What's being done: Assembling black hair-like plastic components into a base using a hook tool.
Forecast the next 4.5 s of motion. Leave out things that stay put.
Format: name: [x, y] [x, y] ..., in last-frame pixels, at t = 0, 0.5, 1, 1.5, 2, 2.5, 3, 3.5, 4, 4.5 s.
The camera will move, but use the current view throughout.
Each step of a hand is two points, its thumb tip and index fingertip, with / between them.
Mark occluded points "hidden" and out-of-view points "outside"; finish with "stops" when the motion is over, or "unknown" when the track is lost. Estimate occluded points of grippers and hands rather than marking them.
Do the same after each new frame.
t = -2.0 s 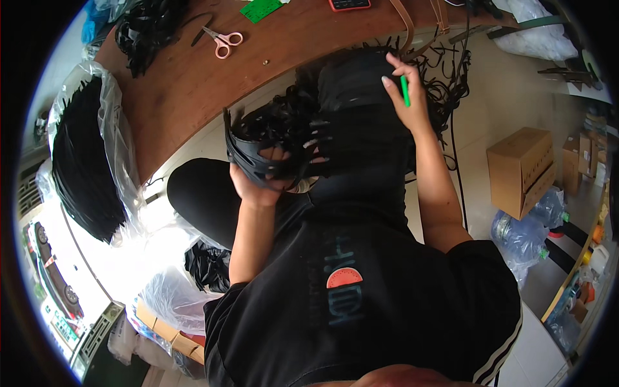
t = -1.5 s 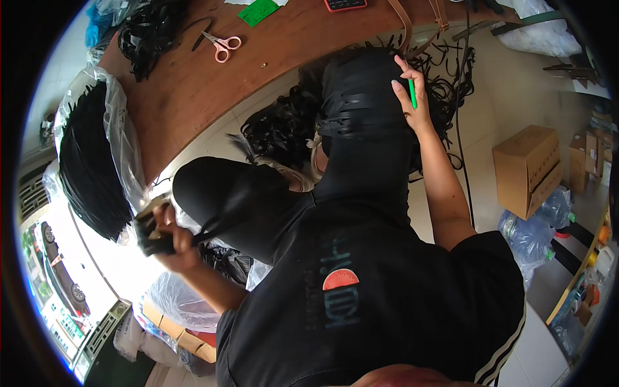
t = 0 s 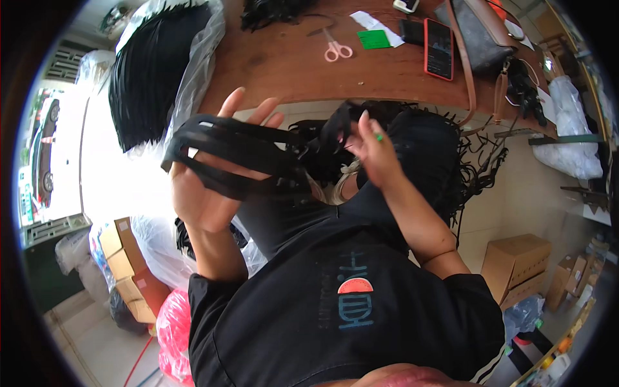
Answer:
green-handled hook tool: [378, 137] [359, 169] [480, 118] [407, 91] [355, 115] [358, 134] [366, 141] [392, 136] [387, 123] [381, 119]
bundle of black plastic strips: [247, 155] [280, 152] [362, 151] [355, 133] [290, 148] [301, 146] [303, 146] [308, 146] [313, 142] [318, 139]
left hand: [186, 128]/[243, 93] [176, 129]/[206, 79] [260, 157]/[286, 144] [368, 184]/[299, 107] [309, 137]/[305, 117] [288, 144]/[293, 131] [313, 147]/[310, 137] [309, 142]/[308, 138] [324, 135]/[319, 136] [324, 145]/[321, 142]
right hand: [359, 116]/[355, 123] [331, 179]/[347, 168] [457, 102]/[473, 115] [368, 72]/[392, 86] [310, 102]/[342, 111] [326, 125]/[352, 131] [330, 134]/[360, 139] [360, 118]/[367, 117] [359, 123]/[362, 123] [350, 114]/[357, 114]

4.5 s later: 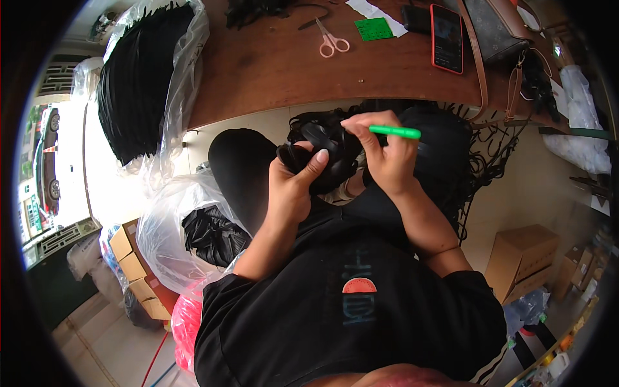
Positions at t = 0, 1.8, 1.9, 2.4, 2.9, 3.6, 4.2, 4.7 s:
green-handled hook tool: [387, 130] [403, 165] [404, 163] [419, 128] [376, 146] [467, 152] [406, 140] [422, 112]
bundle of black plastic strips: [317, 153] [319, 146] [321, 145] [346, 169] [337, 154] [335, 146] [327, 144] [343, 166]
left hand: [324, 159]/[321, 154] [335, 151]/[330, 146] [336, 150]/[332, 145] [340, 186]/[344, 174] [359, 169]/[336, 114] [309, 140]/[282, 108] [326, 141]/[331, 129] [338, 165]/[351, 158]
right hand: [352, 124]/[360, 123] [388, 148]/[377, 172] [390, 147]/[378, 171] [399, 102]/[393, 140] [338, 160]/[350, 137] [463, 126]/[446, 124] [387, 136]/[372, 153] [389, 108]/[381, 119]

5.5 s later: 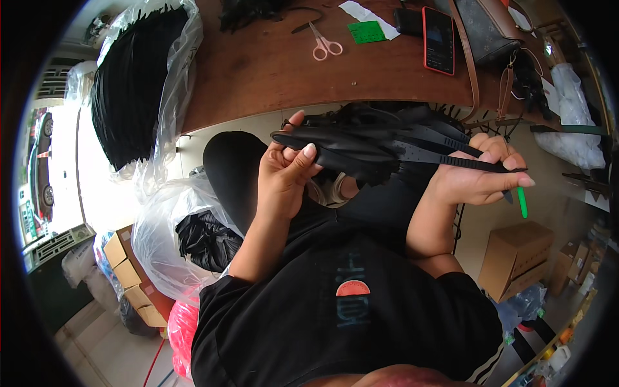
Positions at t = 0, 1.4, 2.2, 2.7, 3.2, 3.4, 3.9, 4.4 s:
green-handled hook tool: [521, 198] [397, 153] [369, 145] [440, 138] [448, 165] [496, 151] [564, 132] [579, 134]
bundle of black plastic strips: [368, 150] [331, 141] [347, 155] [351, 162] [361, 158] [377, 164] [332, 162] [399, 162]
left hand: [309, 146]/[298, 118] [337, 154]/[335, 140] [356, 187]/[318, 120] [306, 134]/[332, 124] [331, 135]/[336, 123] [259, 144]/[260, 131] [160, 226]/[155, 219] [168, 250]/[165, 249]
right hand: [532, 179]/[501, 154] [368, 151]/[359, 159] [333, 157]/[343, 153] [438, 148]/[408, 152] [434, 175]/[414, 169] [564, 214]/[537, 204] [541, 116]/[520, 123] [565, 115]/[556, 123]

